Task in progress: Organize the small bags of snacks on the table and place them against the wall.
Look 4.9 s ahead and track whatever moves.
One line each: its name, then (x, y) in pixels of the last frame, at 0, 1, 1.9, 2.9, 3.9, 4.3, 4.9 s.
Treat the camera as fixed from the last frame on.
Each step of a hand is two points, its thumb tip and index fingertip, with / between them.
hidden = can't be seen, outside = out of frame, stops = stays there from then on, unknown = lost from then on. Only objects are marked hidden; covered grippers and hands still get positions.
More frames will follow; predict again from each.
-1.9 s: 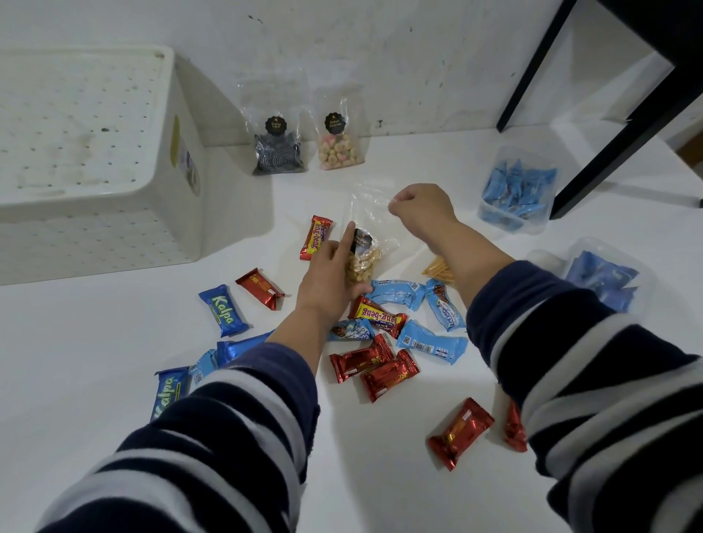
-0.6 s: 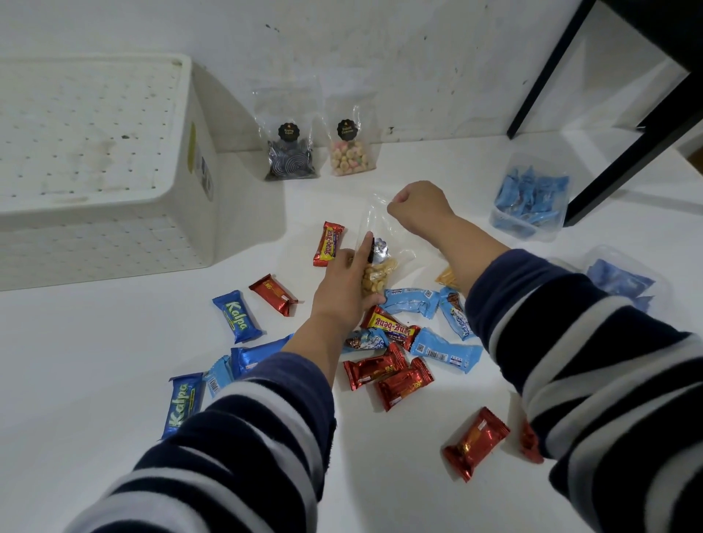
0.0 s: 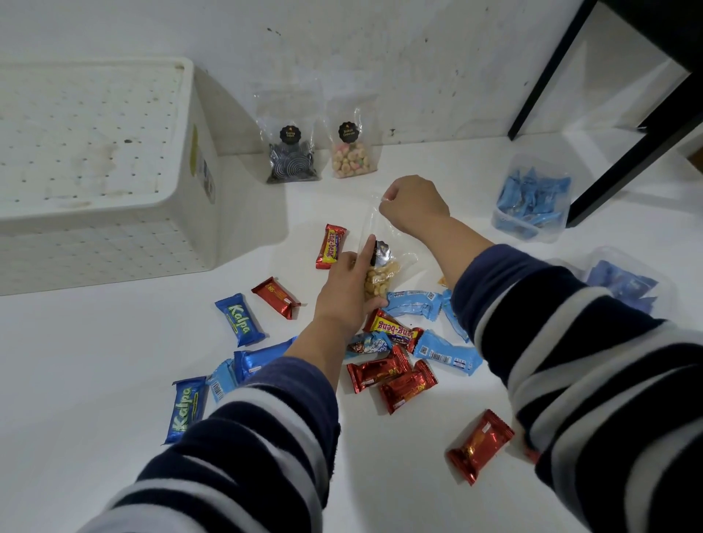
clear bag of small yellow snacks: (384, 259) (384, 258) (384, 265) (407, 164) (402, 149) stops
clear bag of orange stick snacks: (444, 281) (444, 281) (444, 281) (444, 281) (444, 281) (528, 289) (493, 255)
left hand: (385, 298)/(368, 234) (386, 298)/(369, 234) (382, 224)/(387, 232) (399, 168)/(387, 132) (464, 260)/(472, 212) (478, 305)/(505, 252) (460, 287)/(449, 231)
right hand: (387, 203)/(384, 203) (406, 203)/(409, 215) (417, 230)/(405, 232) (420, 165)/(418, 138) (503, 216)/(495, 205) (563, 309)/(567, 284) (540, 242)/(539, 215)

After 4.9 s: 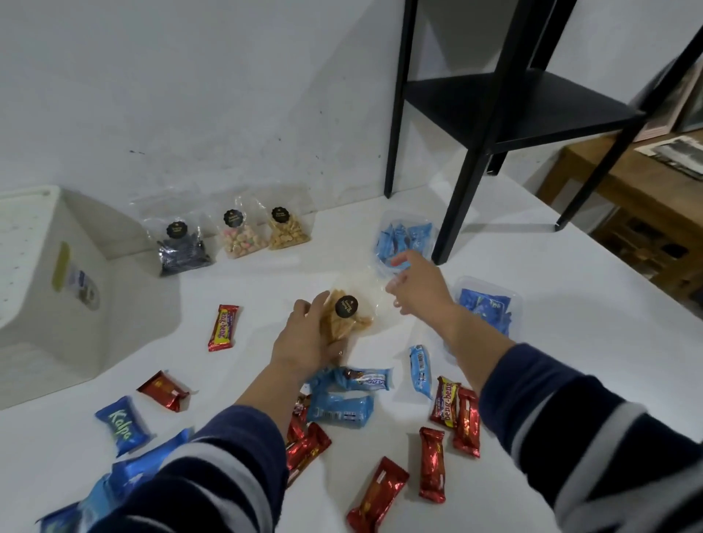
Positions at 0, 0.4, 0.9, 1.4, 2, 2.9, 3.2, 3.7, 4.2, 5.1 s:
clear bag of orange stick snacks: (350, 309) (333, 296) (335, 296) (335, 296) (334, 297) (333, 299) stops
left hand: (345, 340)/(326, 291) (329, 331)/(317, 286) (326, 333)/(318, 288) (326, 334)/(319, 288) (326, 332)/(313, 291) (327, 337)/(318, 292) (328, 337)/(318, 293) stops
right hand: (395, 287)/(390, 265) (367, 266)/(362, 258) (381, 260)/(372, 257) (367, 256)/(366, 255) (353, 252)/(351, 251) (337, 247)/(338, 244) (334, 248)/(335, 244) (337, 246)/(334, 243) (325, 247)/(329, 244) (338, 251)/(341, 242)

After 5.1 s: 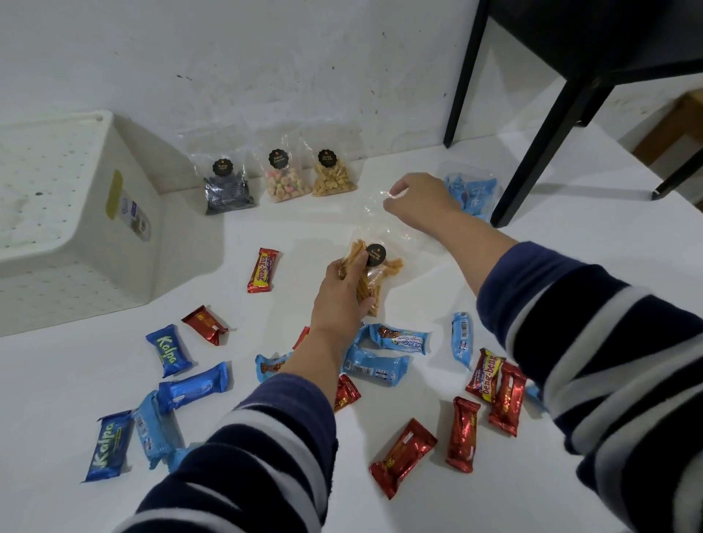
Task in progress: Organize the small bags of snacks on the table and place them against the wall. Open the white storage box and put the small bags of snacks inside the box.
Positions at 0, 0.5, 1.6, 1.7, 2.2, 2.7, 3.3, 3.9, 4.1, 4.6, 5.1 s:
clear bag of orange stick snacks: (378, 257) (377, 259) (382, 270) (383, 273) (374, 265) (369, 234) (377, 154) stops
white perforated box lid: (42, 181) (42, 181) (42, 181) (42, 181) (42, 181) (42, 181) (42, 181) (42, 181) (42, 181) (42, 181) (94, 207)
left hand: (369, 296)/(361, 250) (367, 297)/(362, 249) (379, 224)/(389, 231) (379, 224)/(389, 230) (361, 273)/(359, 244) (363, 240)/(350, 213) (375, 173)/(367, 142) (269, 185)/(271, 171) (139, 197)/(149, 180) outside outside
right hand: (385, 201)/(389, 192) (421, 220)/(410, 211) (410, 225)/(410, 240) (411, 220)/(408, 236) (406, 209)/(411, 197) (380, 241)/(385, 212) (384, 163)/(387, 134) (321, 163)/(317, 140) (198, 200)/(210, 168) outside/(22, 201) (4, 209)/(83, 159)

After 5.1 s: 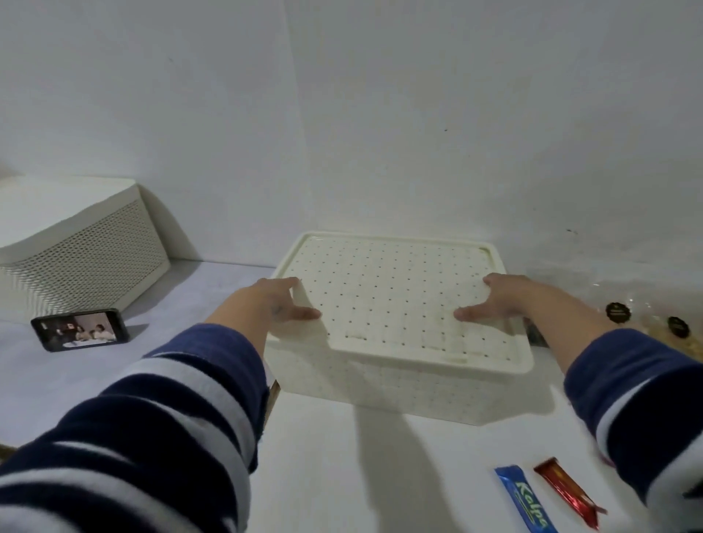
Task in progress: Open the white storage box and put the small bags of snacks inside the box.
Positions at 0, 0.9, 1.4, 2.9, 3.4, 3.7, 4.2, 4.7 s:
clear bag of dark cookies: (535, 330) (535, 330) (535, 330) (535, 330) (535, 330) (549, 318) (551, 313) (544, 231)
clear bag of pastel candies: (621, 316) (621, 316) (621, 316) (621, 316) (621, 316) (615, 326) (609, 320) (624, 233)
white perforated box lid: (392, 297) (349, 306) (270, 512) outside stops
left hand: (322, 313)/(294, 279) (207, 378)/(183, 284) outside/(129, 457) (501, 521)/(490, 466) (580, 375)/(567, 340) (554, 331)/(542, 296) (537, 321)/(542, 285) (518, 251)/(530, 194)
right hand: (450, 312)/(489, 281) (421, 379)/(478, 282) outside/(401, 502) outside/(569, 520) (644, 371)/(637, 348) (632, 337)/(626, 303) (633, 331)/(625, 290) (636, 253)/(656, 192)

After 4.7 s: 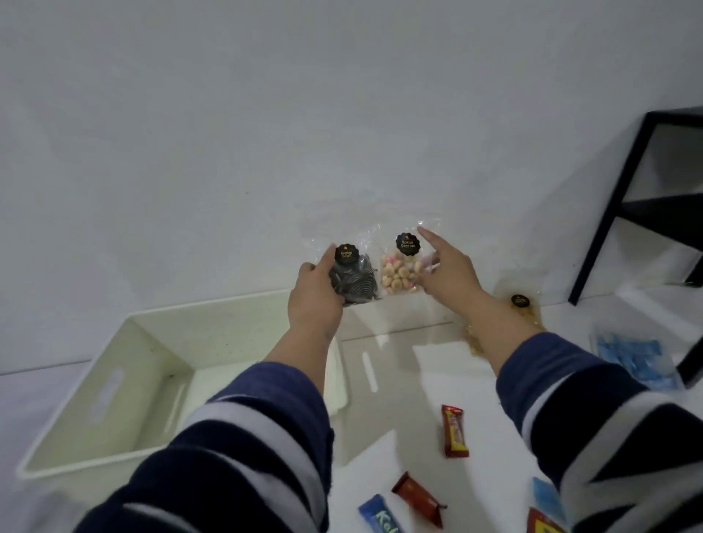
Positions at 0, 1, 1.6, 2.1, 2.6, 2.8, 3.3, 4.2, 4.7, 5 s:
clear bag of small yellow snacks: (475, 340) (475, 340) (475, 340) (475, 340) (475, 340) (475, 340) (475, 340) (477, 332) (460, 340) (420, 397)
clear bag of orange stick snacks: (522, 308) (522, 308) (522, 308) (522, 308) (522, 308) (522, 308) (522, 308) (518, 315) (515, 311) (498, 344)
clear bag of dark cookies: (351, 271) (188, 367) (186, 375) stops
clear bag of pastel candies: (405, 263) (232, 360) stops
left hand: (332, 294)/(330, 242) (160, 377)/(174, 340) (170, 371)/(176, 356) (321, 410)/(328, 379) outside/(513, 493) outside/(551, 504) (554, 422)/(534, 404) (481, 337)/(460, 316) (462, 350)/(440, 319) (419, 421)/(385, 364)
right hand: (417, 277)/(418, 227) (252, 360)/(242, 329) (239, 363)/(245, 338) (361, 435)/(376, 398) outside outside (653, 428)/(627, 400) (533, 324)/(526, 289) (536, 326)/(524, 274) (526, 371)/(509, 287)

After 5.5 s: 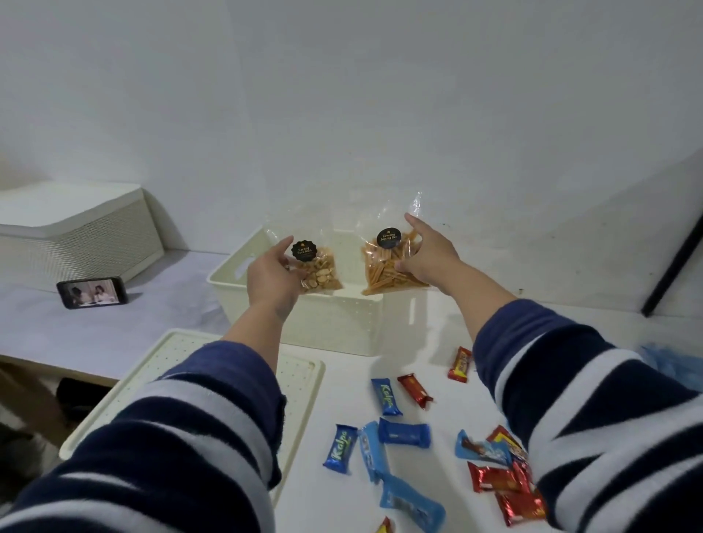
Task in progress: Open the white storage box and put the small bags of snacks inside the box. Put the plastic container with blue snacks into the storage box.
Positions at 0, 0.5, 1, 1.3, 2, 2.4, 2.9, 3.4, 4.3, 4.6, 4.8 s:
clear bag of small yellow snacks: (312, 264) (314, 260) (337, 278) (341, 283) (342, 277) (342, 277) (342, 277) hidden hidden hidden hidden
clear bag of orange stick snacks: (391, 252) (361, 250) (358, 267) (357, 276) (363, 278) (363, 278) (363, 278) hidden hidden hidden hidden
clear container of light blue snacks: (676, 363) (676, 363) (676, 363) (676, 363) (676, 363) (676, 363) (676, 363) (681, 373) (642, 415) (621, 425) (647, 463)
clear container of dark blue snacks: outside outside outside outside outside outside outside outside outside outside (677, 421)
left hand: (299, 271)/(288, 235) (296, 263)/(299, 237) (319, 272)/(329, 257) (324, 278)/(335, 263) (349, 262)/(356, 251) (445, 280)/(450, 270) (637, 400)/(630, 383) (667, 371)/(658, 355) (648, 425)/(626, 391) (633, 387)/(607, 385) (650, 399)/(610, 375)
right hand: (396, 265)/(408, 212) (368, 260)/(377, 219) (365, 267)/(373, 238) (362, 275)/(370, 247) (375, 252)/(374, 239) (494, 301)/(494, 291) outside outside outside outside outside

